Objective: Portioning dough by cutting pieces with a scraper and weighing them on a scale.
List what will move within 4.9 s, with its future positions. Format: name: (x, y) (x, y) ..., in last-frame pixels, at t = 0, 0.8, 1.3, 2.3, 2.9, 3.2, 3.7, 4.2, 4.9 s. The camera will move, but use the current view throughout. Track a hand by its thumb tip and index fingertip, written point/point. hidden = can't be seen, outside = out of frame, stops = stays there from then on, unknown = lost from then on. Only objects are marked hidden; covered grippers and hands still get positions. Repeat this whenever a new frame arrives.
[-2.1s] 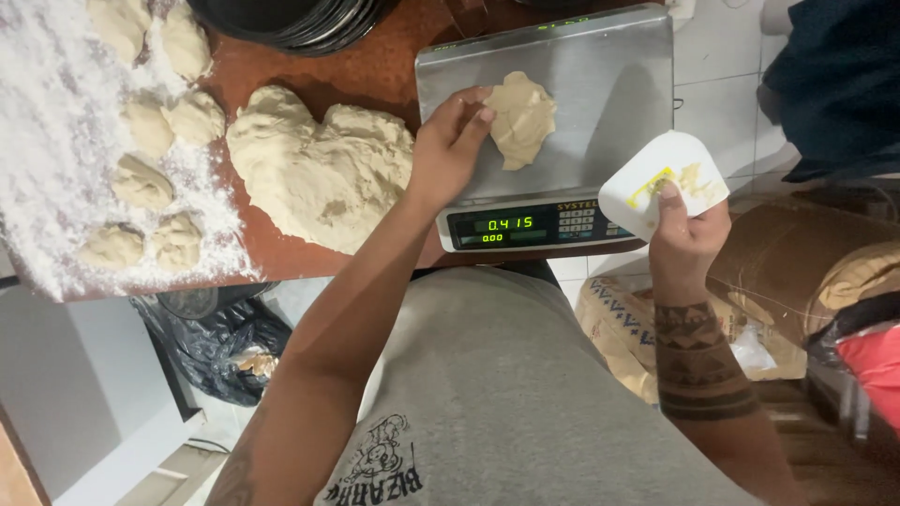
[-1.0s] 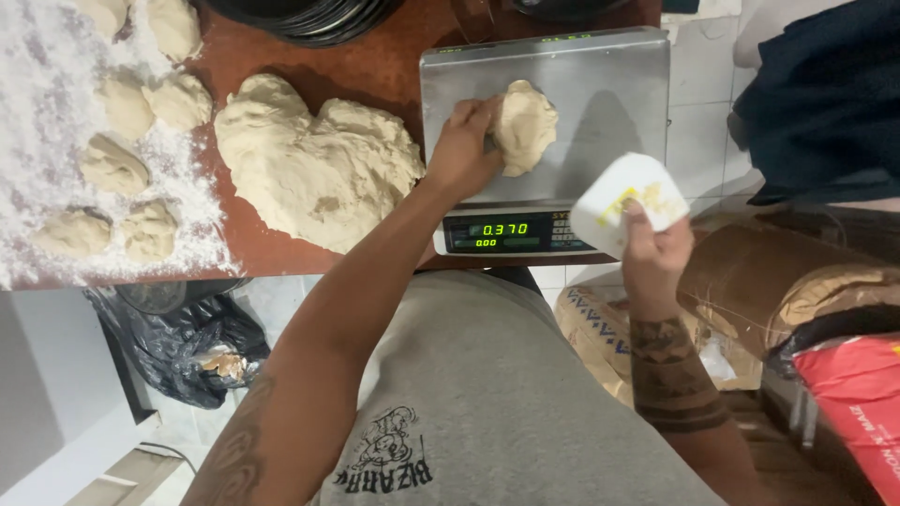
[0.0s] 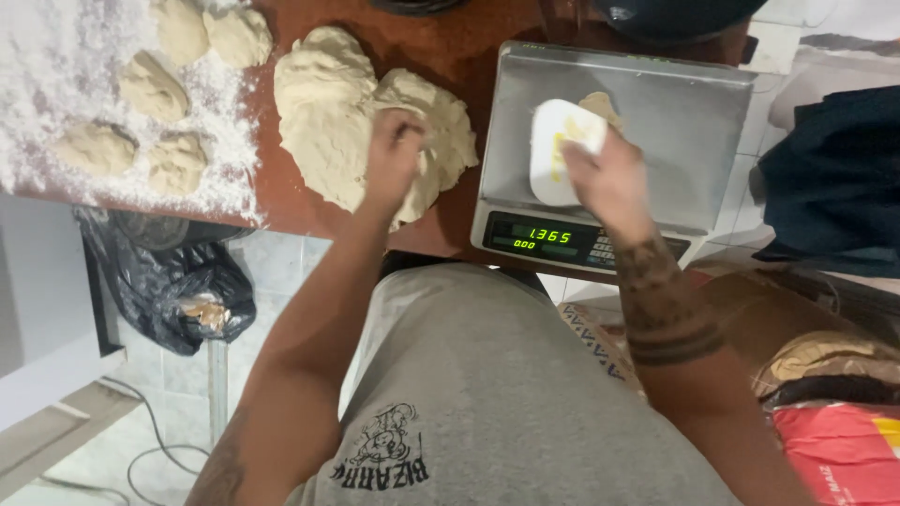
white plastic dough scraper: (565, 150) (701, 200) (714, 208) (673, 271) (598, 239) (447, 182) (401, 202) (302, 154) (269, 119)
dough portion: (600, 110) (600, 110) (600, 110) (608, 130) (368, 111) (135, 107) outside hidden hidden
left hand: (417, 132)/(419, 123) (472, 130)/(469, 123) (459, 142)/(465, 133) (610, 171)/(627, 130) (344, 73)/(380, 76) (172, 114)/(170, 89) outside (308, 145)/(286, 123) (285, 165)/(274, 158)
right hand: (566, 150)/(580, 138) (714, 201)/(730, 179) (726, 210)/(745, 190) (666, 268)/(684, 276) (602, 241)/(612, 232) (448, 185)/(466, 183) (395, 200)/(416, 215) (295, 152)/(322, 150) (273, 121)/(286, 118)

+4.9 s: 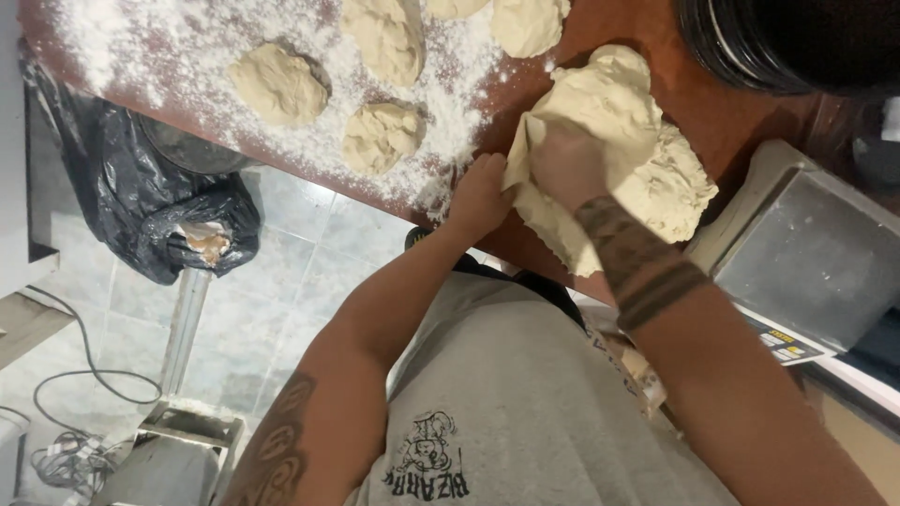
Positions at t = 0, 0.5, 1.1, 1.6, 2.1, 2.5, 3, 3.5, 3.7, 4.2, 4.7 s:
white plastic dough scraper: (532, 141) (525, 126) (549, 196) (558, 213) (563, 226) (546, 224) (717, 298) (896, 417) outside outside (865, 302)
dough portion: (517, 176) (513, 204) (532, 215) (519, 240) (516, 231) (495, 221) (658, 235) (848, 280) (820, 262) stops
left hand: (515, 189)/(503, 177) (497, 235)/(487, 220) (518, 225)/(540, 177) (499, 250)/(511, 224) (495, 254)/(520, 212) (503, 232)/(508, 203) (751, 295)/(716, 226) outside outside (608, 316)/(605, 301) (634, 293)/(632, 283)
right hand: (540, 149)/(552, 148) (522, 148)/(530, 139) (552, 215)/(565, 216) (558, 212)/(577, 201) (562, 236)/(579, 233) (552, 219)/(562, 210) (726, 295)/(728, 301) outside outside outside (891, 303)/(882, 305)

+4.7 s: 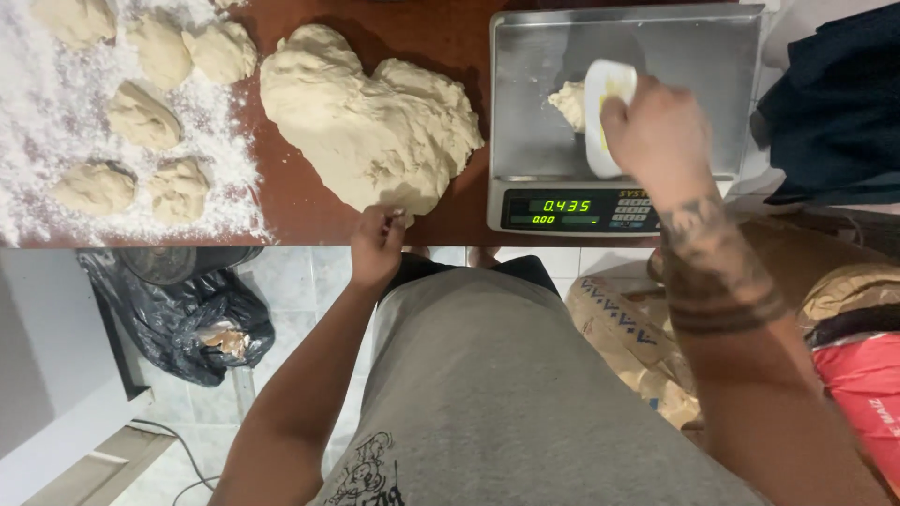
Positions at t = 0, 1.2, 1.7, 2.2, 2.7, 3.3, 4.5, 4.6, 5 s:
white plastic dough scraper: (609, 115) (614, 137) (695, 137) (639, 136) (584, 106) (465, 148) (721, 134) (707, 126) (610, 116)
left hand: (396, 221)/(399, 213) (392, 152)/(378, 120) (390, 133)/(387, 122) (384, 146)/(373, 124) (387, 158)/(386, 143) (430, 133)/(434, 124) (380, 162)/(393, 137) (396, 175)/(395, 139) (411, 190)/(403, 145)
right hand: (620, 100)/(639, 108) (617, 128)/(623, 112) (713, 129)/(718, 106) (645, 121)/(662, 128) (588, 91)/(608, 93) (466, 130)/(479, 128) (744, 131)/(754, 110) (723, 120)/(726, 96) (620, 118)/(648, 121)

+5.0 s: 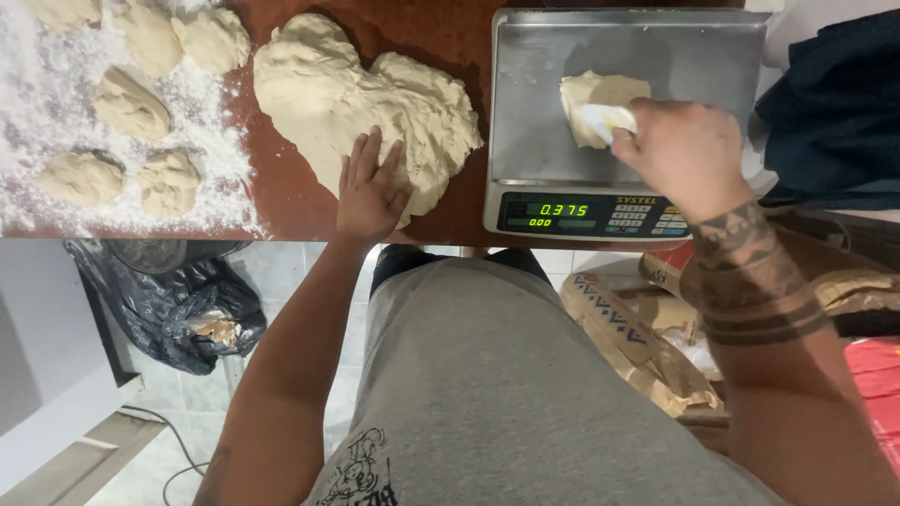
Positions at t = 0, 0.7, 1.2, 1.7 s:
white plastic dough scraper: (610, 122) (535, 138) (622, 131) (693, 168)
left hand: (407, 188)/(399, 143) (414, 153)/(412, 136) (454, 193)/(450, 184) (462, 205)/(462, 190)
right hand: (619, 125)/(647, 128) (532, 125)/(559, 139) (617, 122)/(626, 113) (706, 163)/(709, 143)

